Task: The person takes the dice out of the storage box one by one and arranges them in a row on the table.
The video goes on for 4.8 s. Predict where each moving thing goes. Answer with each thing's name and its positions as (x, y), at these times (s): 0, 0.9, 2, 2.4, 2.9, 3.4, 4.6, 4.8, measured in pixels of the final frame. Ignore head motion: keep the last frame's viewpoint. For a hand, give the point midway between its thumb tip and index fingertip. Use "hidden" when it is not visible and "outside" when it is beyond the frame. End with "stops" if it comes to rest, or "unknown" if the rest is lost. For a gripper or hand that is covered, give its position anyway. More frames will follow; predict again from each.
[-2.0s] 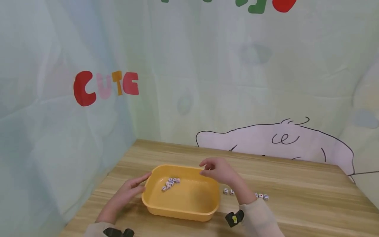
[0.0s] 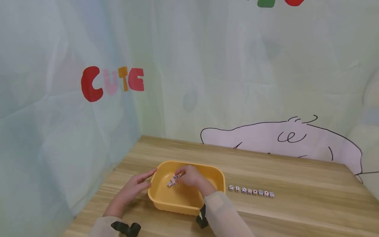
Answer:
small white die: hidden (183, 177) (182, 170) (191, 167) (224, 168) (260, 180) (277, 196) (277, 196)
right hand: (169, 178) (174, 178) (173, 170) (183, 167) (215, 168) (248, 179) (266, 194) (265, 195)

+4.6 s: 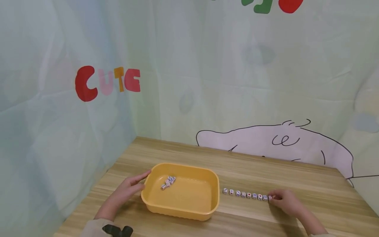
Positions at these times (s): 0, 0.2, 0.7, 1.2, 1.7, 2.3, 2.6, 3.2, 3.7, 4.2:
right hand: (260, 197) (259, 197) (257, 188) (231, 177) (203, 172) (178, 171) (169, 172) (160, 171) (164, 173) (166, 177)

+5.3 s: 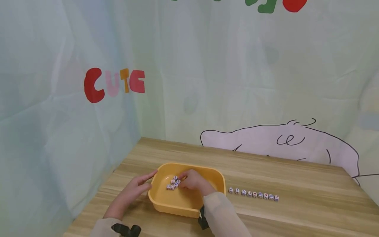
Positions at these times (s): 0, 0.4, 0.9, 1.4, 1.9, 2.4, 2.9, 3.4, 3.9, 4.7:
small white die: (178, 182) (178, 182) (177, 179) (185, 180) (207, 178) (241, 181) (270, 184) (283, 194) (283, 198) (282, 199)
right hand: (173, 183) (173, 183) (170, 180) (179, 181) (200, 179) (232, 182) (260, 185) (274, 193) (274, 197) (274, 192)

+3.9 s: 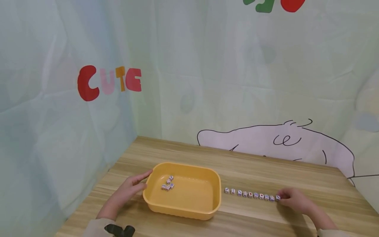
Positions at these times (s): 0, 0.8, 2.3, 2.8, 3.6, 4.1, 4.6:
right hand: (269, 198) (269, 192) (193, 175) (175, 178) (160, 176) (164, 180) (166, 185)

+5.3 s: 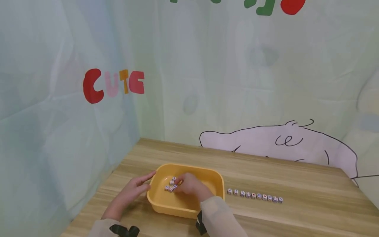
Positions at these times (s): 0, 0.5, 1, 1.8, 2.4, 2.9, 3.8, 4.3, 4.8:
small white die: (175, 186) (175, 177) (181, 179) (228, 179) (265, 187) (288, 194) (287, 200) stops
right hand: (169, 187) (168, 180) (173, 180) (218, 180) (254, 187) (276, 193) (276, 199) (278, 192) (247, 177)

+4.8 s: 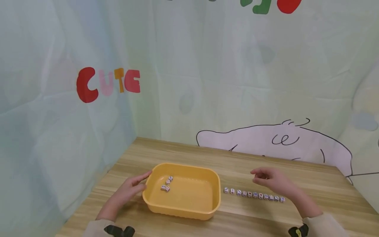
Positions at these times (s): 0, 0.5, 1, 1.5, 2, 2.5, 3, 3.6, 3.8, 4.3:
right hand: (243, 176) (210, 173) (192, 175) (174, 180) (160, 182) (159, 183) (162, 185) (162, 187) stops

